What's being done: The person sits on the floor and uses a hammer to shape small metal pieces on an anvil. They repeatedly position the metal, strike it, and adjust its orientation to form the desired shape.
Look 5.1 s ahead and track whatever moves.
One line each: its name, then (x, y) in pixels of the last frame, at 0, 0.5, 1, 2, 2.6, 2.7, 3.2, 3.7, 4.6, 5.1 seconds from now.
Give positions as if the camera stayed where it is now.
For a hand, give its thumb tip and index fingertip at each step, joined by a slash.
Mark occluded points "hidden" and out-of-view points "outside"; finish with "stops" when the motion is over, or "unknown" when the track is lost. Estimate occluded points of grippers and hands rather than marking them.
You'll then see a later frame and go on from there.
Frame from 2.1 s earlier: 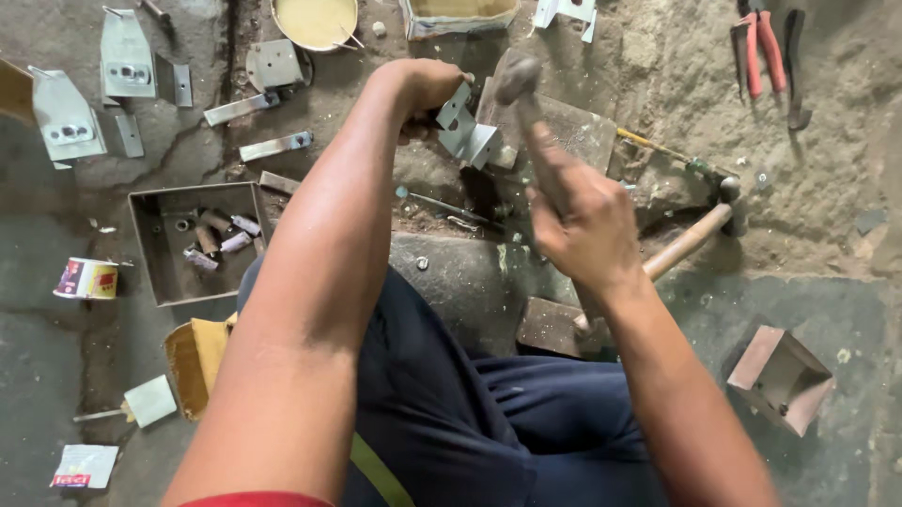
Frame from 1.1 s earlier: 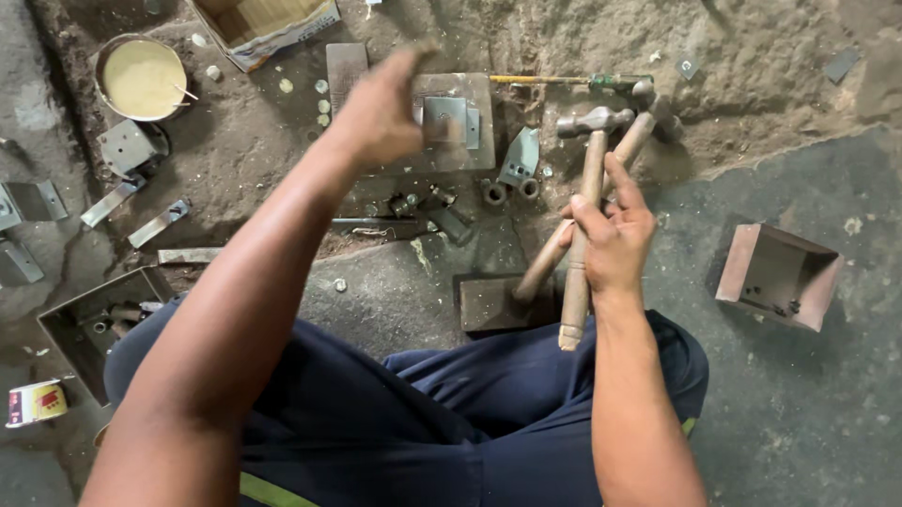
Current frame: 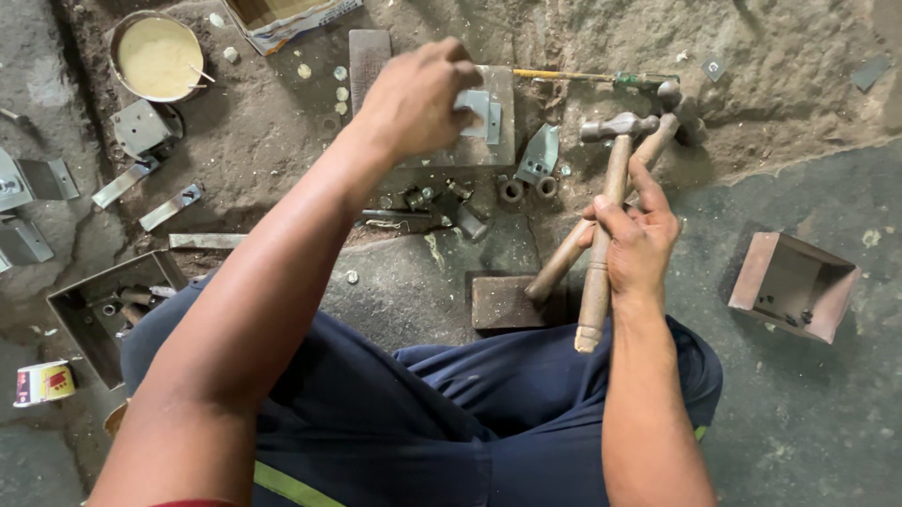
small ball-peen hammer with wooden handle: (607, 214) (598, 222) (505, 194) (462, 109) (577, 226) (582, 224) (579, 222) (573, 222) (553, 169) (574, 175)
bent metal bracket with centre hole and flanges: (471, 115) (356, 47) (333, 62) (348, 53) (474, 108) (473, 106) (461, 119) (463, 118) (488, 126) (470, 107)
left hand: (470, 117)/(475, 81) (350, 32)/(364, 22) (339, 57)/(353, 86) (348, 51)/(342, 47) (458, 128)/(458, 71) (458, 135)/(461, 74) (425, 53)/(425, 6) (449, 139)/(438, 90) (472, 140)/(478, 108) (457, 139)/(458, 66)
right hand: (600, 201)/(627, 157) (587, 206)/(616, 159) (486, 198)/(504, 136) (451, 131)/(442, 44) (563, 215)/(586, 168) (566, 213)/(590, 167) (564, 209)/(588, 166) (559, 208)/(581, 166) (532, 178)/(559, 132) (562, 168)/(594, 122)

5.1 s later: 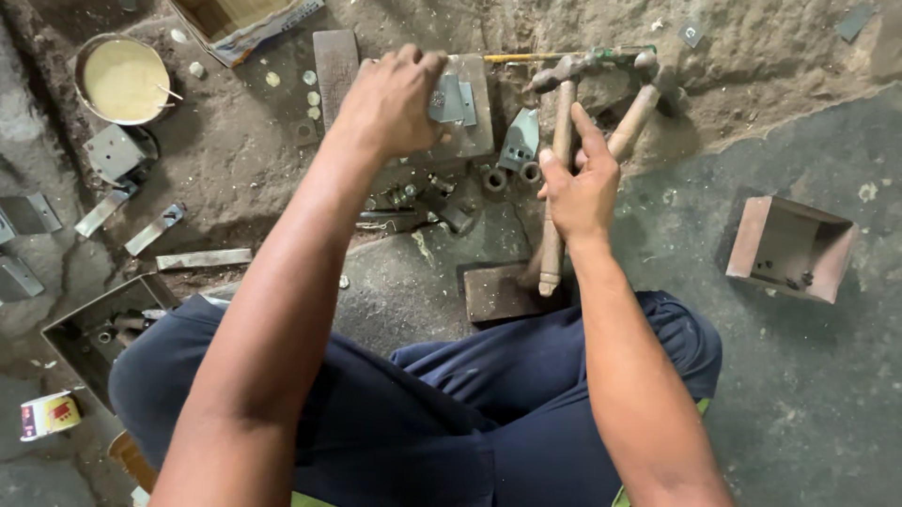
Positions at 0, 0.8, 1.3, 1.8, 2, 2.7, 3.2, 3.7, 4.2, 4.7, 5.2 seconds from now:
small ball-peen hammer with wooden handle: (560, 159) (548, 158) (550, 157) (542, 163) (561, 157) (548, 172) (551, 170) (571, 178) (579, 190) stops
bent metal bracket with centre hole and flanges: (447, 100) (441, 99) (437, 101) (437, 101) (437, 101) (437, 101) (455, 102) (405, 122) (471, 159) (470, 138) (457, 121)
tapered metal plate with bushing and pin: (519, 141) (519, 141) (519, 141) (519, 141) (519, 141) (519, 141) (519, 141) (519, 141) (509, 141) (498, 140) (485, 140)
left hand: (438, 133)/(432, 59) (421, 119)/(426, 89) unknown
right hand: (546, 153)/(575, 103) (539, 158)/(565, 105) (541, 157)/(567, 103) (535, 164)/(560, 114) (554, 164)/(583, 113) (551, 161)/(573, 131) (560, 152)/(573, 128) (526, 165)/(526, 153) (518, 144)/(509, 109) (514, 129)/(521, 110) (519, 120)/(522, 105)

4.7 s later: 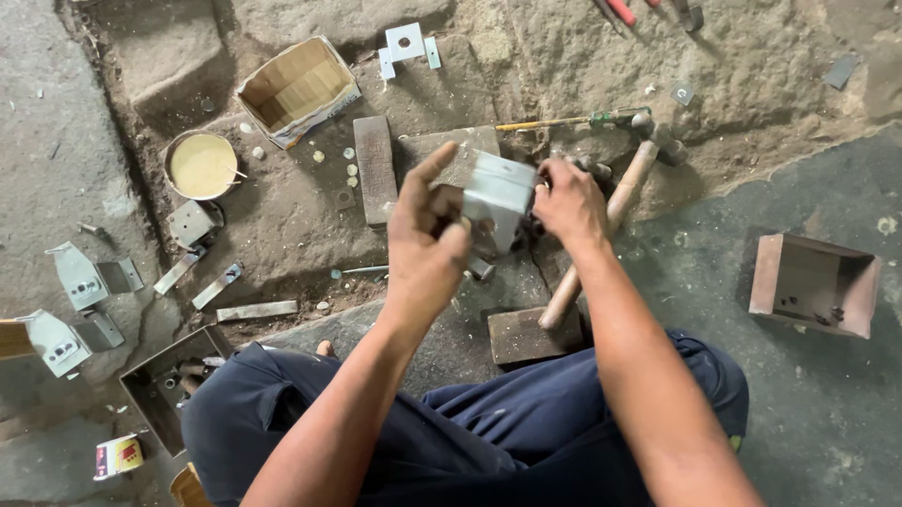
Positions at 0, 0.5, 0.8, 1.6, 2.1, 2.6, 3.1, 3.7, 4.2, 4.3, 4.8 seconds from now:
bent metal bracket with centre hole and flanges: (489, 200) (479, 183) (475, 186) (477, 160) (518, 180) (504, 184) (534, 182) (317, 120) (430, 168) (434, 162) (439, 163)
tapered metal plate with bushing and pin: (514, 195) (507, 196) (502, 190) (513, 170) (521, 155) (505, 153) (538, 158) (291, 87) (418, 148) (426, 143) (433, 143)
rectangular steel bar block: (376, 169) (376, 169) (376, 169) (376, 169) (376, 169) (376, 169) (376, 169) (370, 174) (464, 188) (460, 186) (468, 181)
left hand: (453, 235)/(446, 151) (468, 206)/(454, 152) (464, 205)/(451, 143) (473, 193)/(457, 116) (481, 187)/(452, 125) (489, 190)/(490, 169) (512, 226)/(507, 181) (287, 106)/(299, 115) (420, 144)/(420, 165) (416, 143)/(410, 158) (413, 145)/(401, 153)
right hand: (538, 179)/(543, 161) (537, 177)/(539, 163) (529, 177)/(534, 162) (537, 166)/(513, 167) (583, 182)/(545, 127) (556, 195)/(536, 144) (539, 181)/(553, 160) (361, 201)/(414, 145) (504, 218)/(505, 173) (524, 223)/(531, 182) (478, 203)/(485, 157)

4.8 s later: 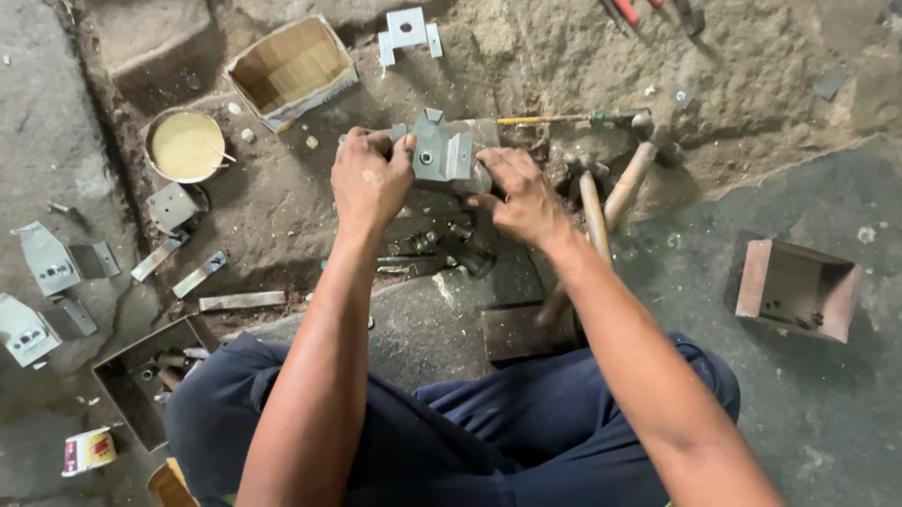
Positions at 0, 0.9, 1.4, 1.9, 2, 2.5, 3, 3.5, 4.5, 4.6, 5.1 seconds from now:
bent metal bracket with centre hole and flanges: (435, 156) (441, 164) (377, 109) (449, 165) (446, 163) (525, 182) (551, 190) (555, 194) (514, 190) (506, 193) (468, 192)
tapered metal plate with bushing and pin: (430, 135) (433, 149) (365, 97) (437, 145) (435, 143) (529, 146) (545, 154) (546, 158) (491, 173) (480, 174) (450, 163)
rectangular steel bar block: (465, 177) (428, 178) stops
left hand: (409, 137)/(395, 144) (415, 147)/(403, 165) (331, 89)/(339, 126) (421, 147)/(408, 168) (421, 148)/(407, 170) (499, 180)/(473, 182) (530, 219)/(524, 171) (531, 222)/(528, 178) (487, 176)/(506, 191) (481, 171)/(498, 199) (451, 170)/(459, 169)
right hand: (471, 199)/(481, 153) (574, 219)/(577, 198) (645, 179)/(646, 163) (569, 186)/(573, 174) (568, 187)/(571, 174) (534, 205)/(525, 179) (566, 193)/(574, 162) (567, 186)/(580, 180) (476, 255)/(556, 142) (467, 261)/(547, 143) (484, 201)/(498, 162)

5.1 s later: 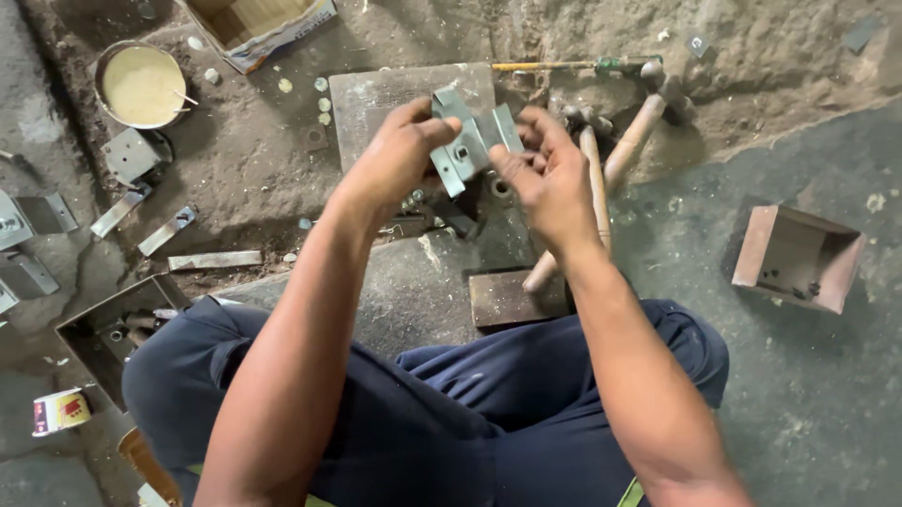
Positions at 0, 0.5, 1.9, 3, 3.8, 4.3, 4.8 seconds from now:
bent metal bracket with centre hole and flanges: (471, 149) (443, 120) (439, 117) (451, 118) (453, 116) (452, 114) (445, 115)
tapered metal plate with bushing and pin: (452, 115) (419, 95) (427, 91) (436, 91) (445, 90) (442, 86) (435, 82)
left hand: (454, 123)/(461, 123) (421, 77)/(423, 92) (413, 92)/(397, 111) (428, 93)/(412, 102) (435, 93)/(416, 99) (432, 90)/(413, 95) (426, 92)/(411, 104)
right hand: (488, 159)/(505, 117) (472, 123)/(470, 137) (461, 128)/(470, 144) (348, 210)/(343, 183) (471, 127)/(462, 122) (461, 132)/(462, 92) (445, 138)/(438, 93)

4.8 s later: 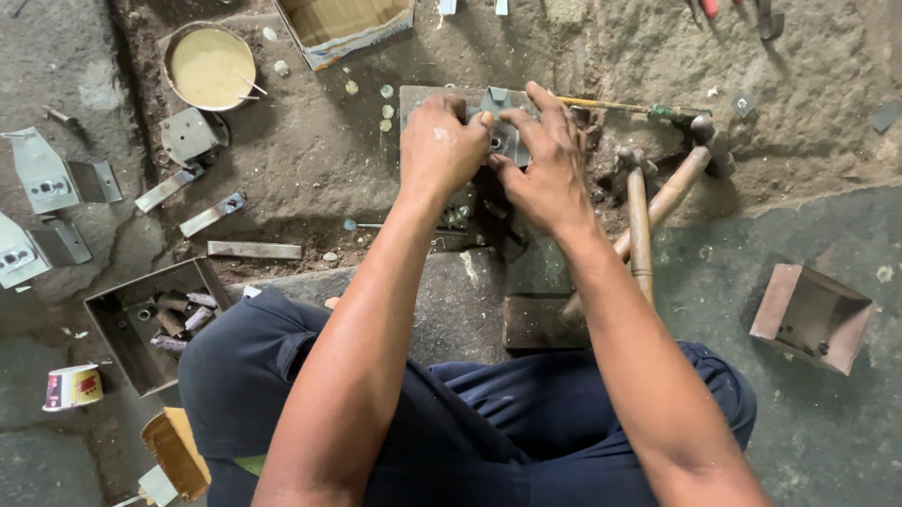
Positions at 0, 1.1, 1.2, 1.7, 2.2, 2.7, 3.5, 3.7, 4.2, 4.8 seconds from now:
left hand: (487, 115)/(466, 123) (481, 117)/(462, 125) (481, 116)/(462, 124) (482, 113)/(463, 125) (485, 108)/(465, 113) (488, 111)/(470, 114) (488, 109)/(475, 106) (488, 109)/(473, 107) stops

